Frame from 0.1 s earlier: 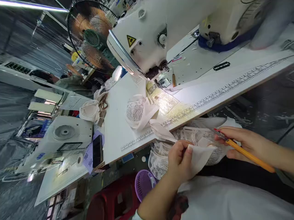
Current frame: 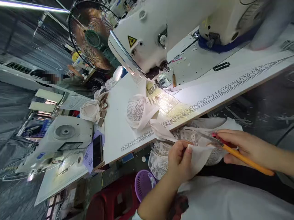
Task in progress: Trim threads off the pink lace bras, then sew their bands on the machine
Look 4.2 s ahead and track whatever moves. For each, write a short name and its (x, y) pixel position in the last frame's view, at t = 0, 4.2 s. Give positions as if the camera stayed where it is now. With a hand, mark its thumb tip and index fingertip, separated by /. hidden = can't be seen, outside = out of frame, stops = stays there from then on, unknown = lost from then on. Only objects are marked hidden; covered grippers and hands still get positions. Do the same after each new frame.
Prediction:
orange and red handled scissors: (225, 147) (153, 136)
pink lace bra: (191, 150) (185, 174)
pink lace bra: (139, 111) (137, 158)
left hand: (192, 147)/(193, 152) (123, 159)/(125, 150)
right hand: (214, 158)/(224, 152) (143, 143)/(139, 126)

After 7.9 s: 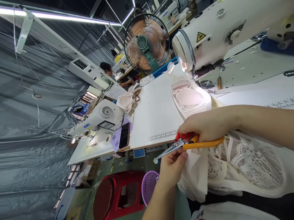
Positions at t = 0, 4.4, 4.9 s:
orange and red handled scissors: (186, 144) hidden (279, 188)
pink lace bra: (195, 171) (221, 186) (219, 185)
left hand: (188, 154)/(186, 154) (205, 172)/(207, 174) (202, 168)/(203, 172)

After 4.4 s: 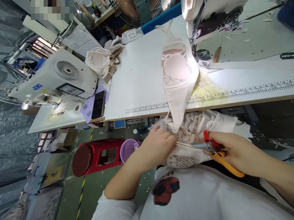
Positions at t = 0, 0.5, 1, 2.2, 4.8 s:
orange and red handled scissors: hidden (225, 156) (259, 158) hidden (244, 146)
pink lace bra: (184, 155) (183, 155) (200, 160) (201, 155) (176, 148)
left hand: (173, 145)/(175, 146) (172, 143)/(172, 146) (207, 142)/(199, 144) (213, 136)/(203, 139) (148, 132)/(145, 133)

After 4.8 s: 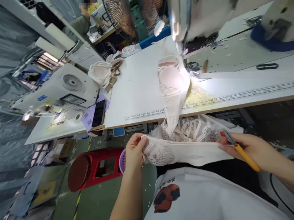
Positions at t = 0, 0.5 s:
orange and red handled scissors: (237, 147) (245, 133)
pink lace bra: (175, 152) (174, 141)
left hand: (147, 137)/(144, 138) (148, 128)/(144, 130)
right hand: (220, 146)/(223, 147) (222, 133)/(225, 133)

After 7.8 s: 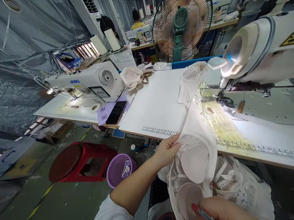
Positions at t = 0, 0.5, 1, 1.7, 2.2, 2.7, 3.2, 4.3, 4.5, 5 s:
orange and red handled scissors: hidden hidden (176, 146) (187, 163) (198, 179) (193, 185) (176, 177) (204, 158) (209, 153) (202, 153)
pink lace bra: (193, 168) (186, 169) (166, 188) (156, 194) (192, 207) (189, 210) (173, 209) (214, 188) (215, 186) (217, 196)
left hand: (185, 145)/(189, 137) (176, 149)/(182, 140) (134, 185)/(138, 190) (140, 161)/(144, 161) (180, 186)/(183, 189) (183, 204)/(171, 193) (156, 211)/(163, 202) (202, 175)/(199, 174) (195, 176)/(190, 179) (202, 184)/(190, 177)

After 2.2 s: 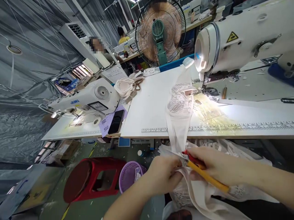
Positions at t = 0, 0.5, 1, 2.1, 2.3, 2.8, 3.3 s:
orange and red handled scissors: (192, 164) (190, 171) (174, 167) (195, 145) (198, 140) (192, 141) (199, 153)
pink lace bra: (191, 189) (187, 191) (174, 193) (207, 169) (207, 167) (209, 175) (210, 189)
left hand: (179, 174)/(183, 176) (181, 186)/(170, 179) (160, 197)/(166, 190) (197, 160)/(195, 161) (191, 162)/(187, 166) (196, 168)/(188, 165) (199, 176)/(189, 175)
right hand: (189, 178)/(196, 171) (201, 173)/(200, 168) (189, 169)/(186, 168) (205, 149)/(210, 144) (203, 144)/(213, 138) (203, 147)/(208, 146) (203, 168)/(208, 165)

